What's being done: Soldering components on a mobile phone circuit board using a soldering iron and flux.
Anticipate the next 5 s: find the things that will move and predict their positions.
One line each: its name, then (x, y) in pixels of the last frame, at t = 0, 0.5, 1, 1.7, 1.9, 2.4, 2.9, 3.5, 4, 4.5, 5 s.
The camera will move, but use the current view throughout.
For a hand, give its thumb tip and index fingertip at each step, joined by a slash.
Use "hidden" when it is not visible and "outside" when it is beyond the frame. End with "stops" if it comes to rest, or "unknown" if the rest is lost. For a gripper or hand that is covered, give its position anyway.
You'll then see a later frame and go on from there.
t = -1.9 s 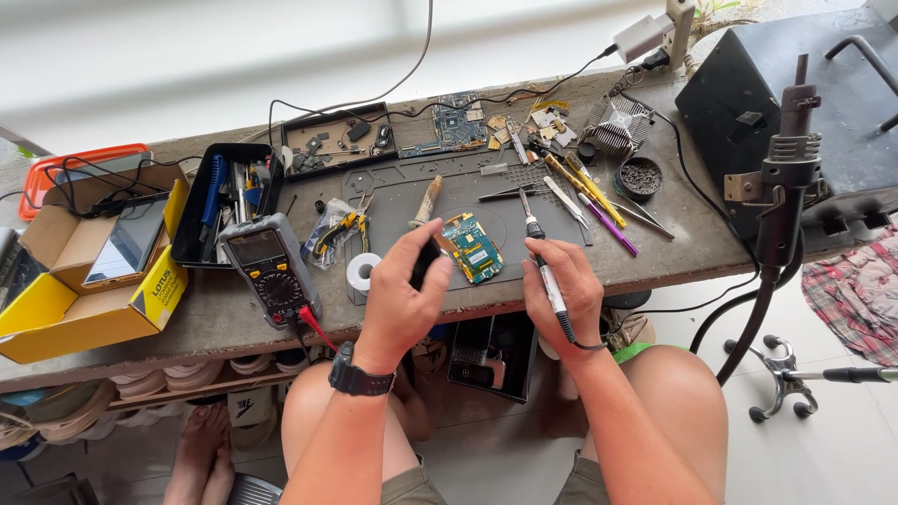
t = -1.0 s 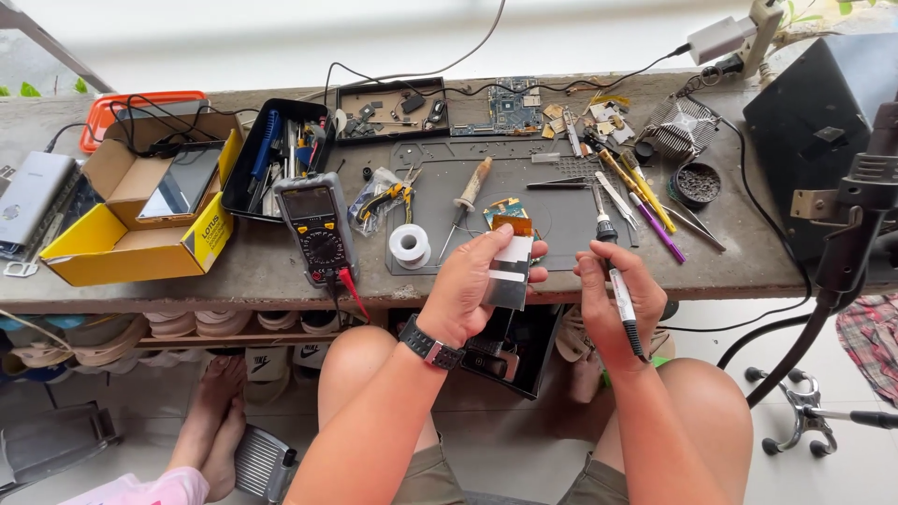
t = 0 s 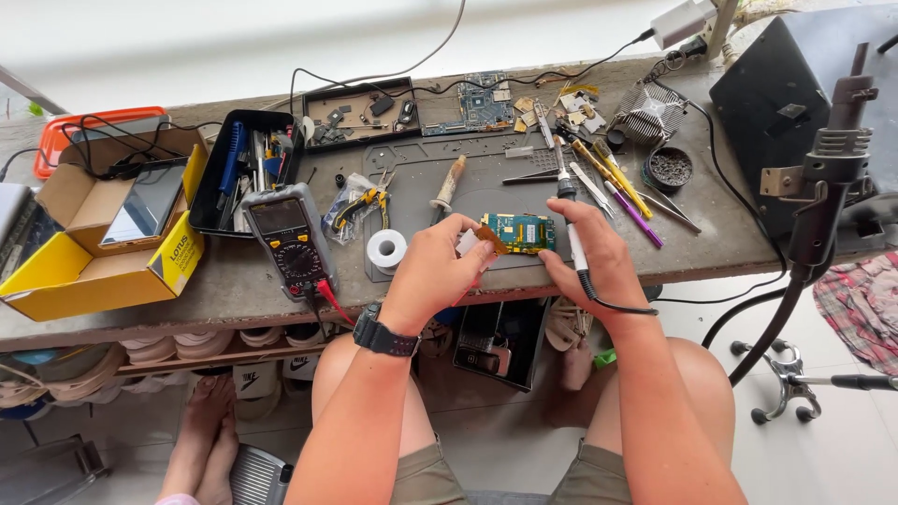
white and black soldering iron: (572, 231) (570, 239) (628, 259) (632, 272) (628, 283) (603, 286) (597, 287) stops
small phone LCD screen with flex cable: (470, 245) (481, 242) (484, 256) (494, 255) stops
left hand: (490, 248)/(485, 236) (493, 235)/(468, 215) (497, 248)/(485, 245) (490, 248)/(502, 240) stops
right hand: (547, 252)/(549, 199) (530, 255)/(550, 208) (608, 243)/(615, 223) (611, 258)/(618, 238) (601, 271)/(611, 250) (581, 284)/(586, 264) (578, 283)/(582, 268) (572, 285)/(577, 268) stops

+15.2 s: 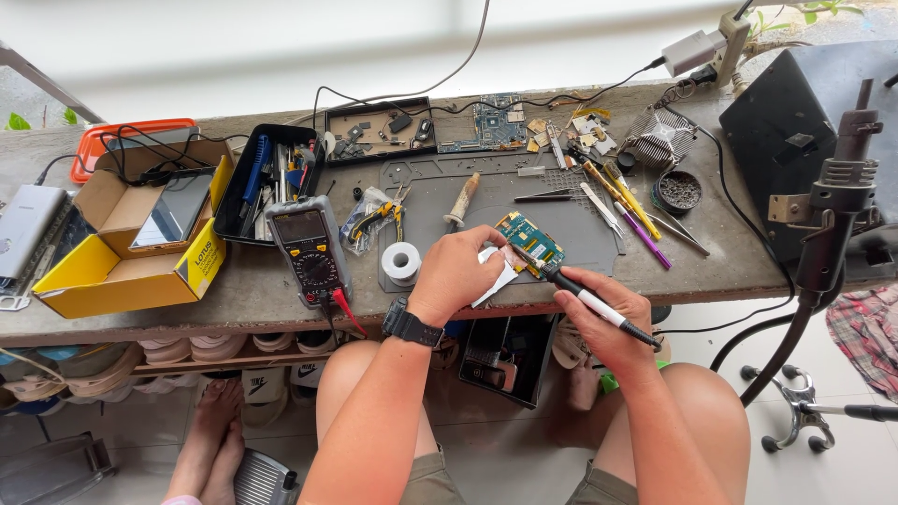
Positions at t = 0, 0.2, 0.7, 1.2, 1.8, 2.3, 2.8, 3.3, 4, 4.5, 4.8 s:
white and black soldering iron: (579, 293) (580, 294) (605, 288) (621, 287) outside outside (774, 70) (727, 72) (710, 72) stops
small phone LCD screen with flex cable: (498, 275) (497, 274) (492, 274) (494, 261) (508, 252) (514, 251) (502, 240) (500, 238) (488, 233) (502, 238) (508, 239)
left hand: (500, 254)/(503, 246) (499, 254)/(503, 247) (495, 256)/(501, 246) (497, 241)/(502, 231) (510, 226)/(512, 215) (514, 229)/(516, 214) (501, 224)/(503, 208) (502, 226)/(505, 208) (482, 209)/(484, 196) (482, 211)/(479, 210) (487, 217)/(482, 212)
right hand: (560, 288)/(566, 267) (562, 288)/(568, 268) (583, 281)/(590, 263) (597, 278)/(605, 261) outside (837, 188)/(842, 172) (745, 73)/(737, 83) (690, 77)/(717, 85) (542, 267)/(520, 258) (570, 213)/(564, 190) (526, 238)/(527, 217)

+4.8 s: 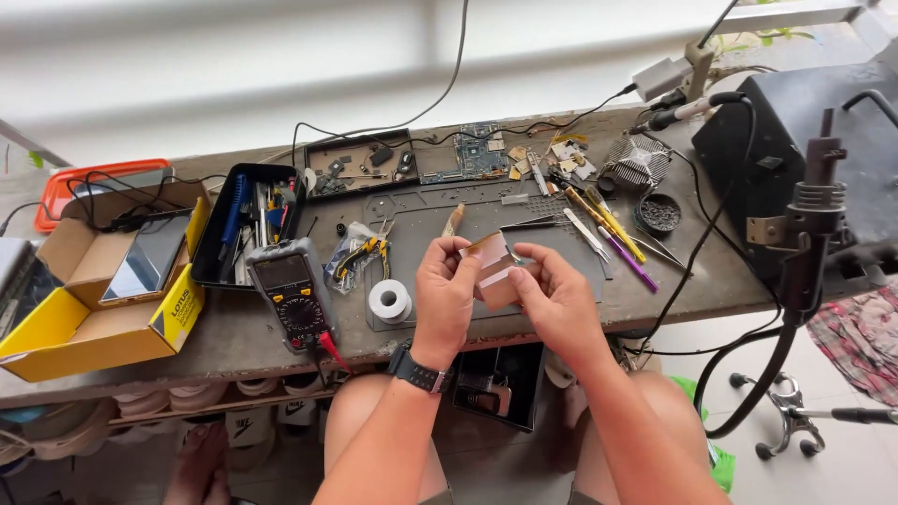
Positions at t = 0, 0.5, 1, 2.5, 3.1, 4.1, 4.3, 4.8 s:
small phone LCD screen with flex cable: (495, 272) (489, 280) (513, 330) (524, 265) (521, 272) (517, 271) (475, 245) (466, 244)
green phone circuit board: (515, 257) (515, 257) (515, 257) (515, 257) (515, 257) (515, 257) (515, 257) (512, 282)
left hand: (473, 251)/(468, 246) (492, 253)/(494, 254) (536, 295)/(536, 297) (518, 268)/(509, 262) (495, 261)/(495, 256) (494, 263)/(488, 250) (450, 243)/(447, 232) (443, 244)/(438, 236)
right hand: (513, 271)/(513, 250) (512, 284)/(505, 277) (534, 276)/(532, 290) (559, 258)/(550, 251) (560, 259)/(555, 251) (553, 261)/(551, 250) (547, 260)/(548, 247) (507, 306)/(511, 280)

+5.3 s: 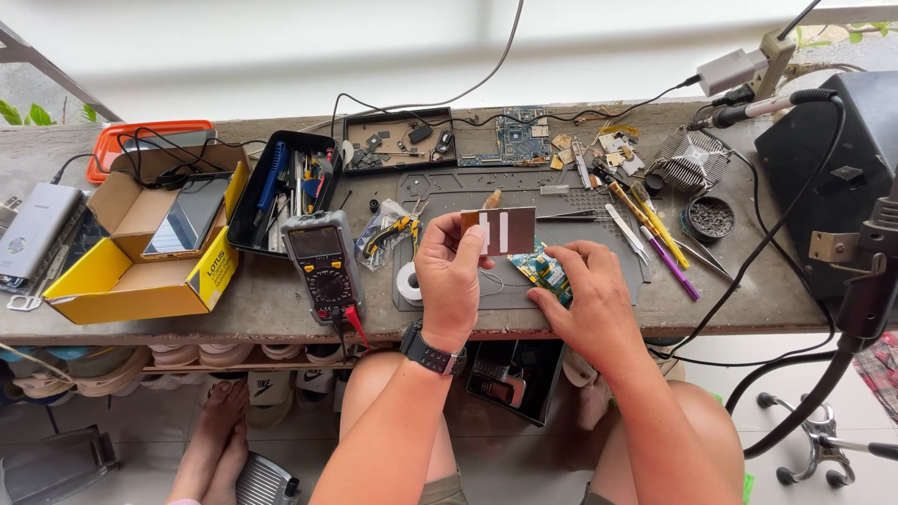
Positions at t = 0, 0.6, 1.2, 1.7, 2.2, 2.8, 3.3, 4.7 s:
small phone LCD screen with flex cable: (501, 230) (502, 231) (515, 233) (455, 206) (254, 206) hidden hidden (424, 134)
green phone circuit board: (544, 272) (571, 246) (579, 262) (548, 278) (548, 282) (557, 283) (573, 278) (554, 211)
left hand: (477, 228)/(472, 218) (477, 227)/(473, 217) (491, 232)/(466, 200) (423, 205)/(417, 191) (224, 227)/(209, 208) (389, 135)/(370, 103) (442, 124)/(426, 102) (520, 234)/(520, 226)
right hand: (535, 288)/(548, 250) (586, 246)/(584, 245) (577, 257)/(579, 249) (549, 287)/(558, 252) (551, 289)/(557, 256) (550, 285)/(557, 260) (569, 270)/(567, 264) (587, 254)/(582, 246)

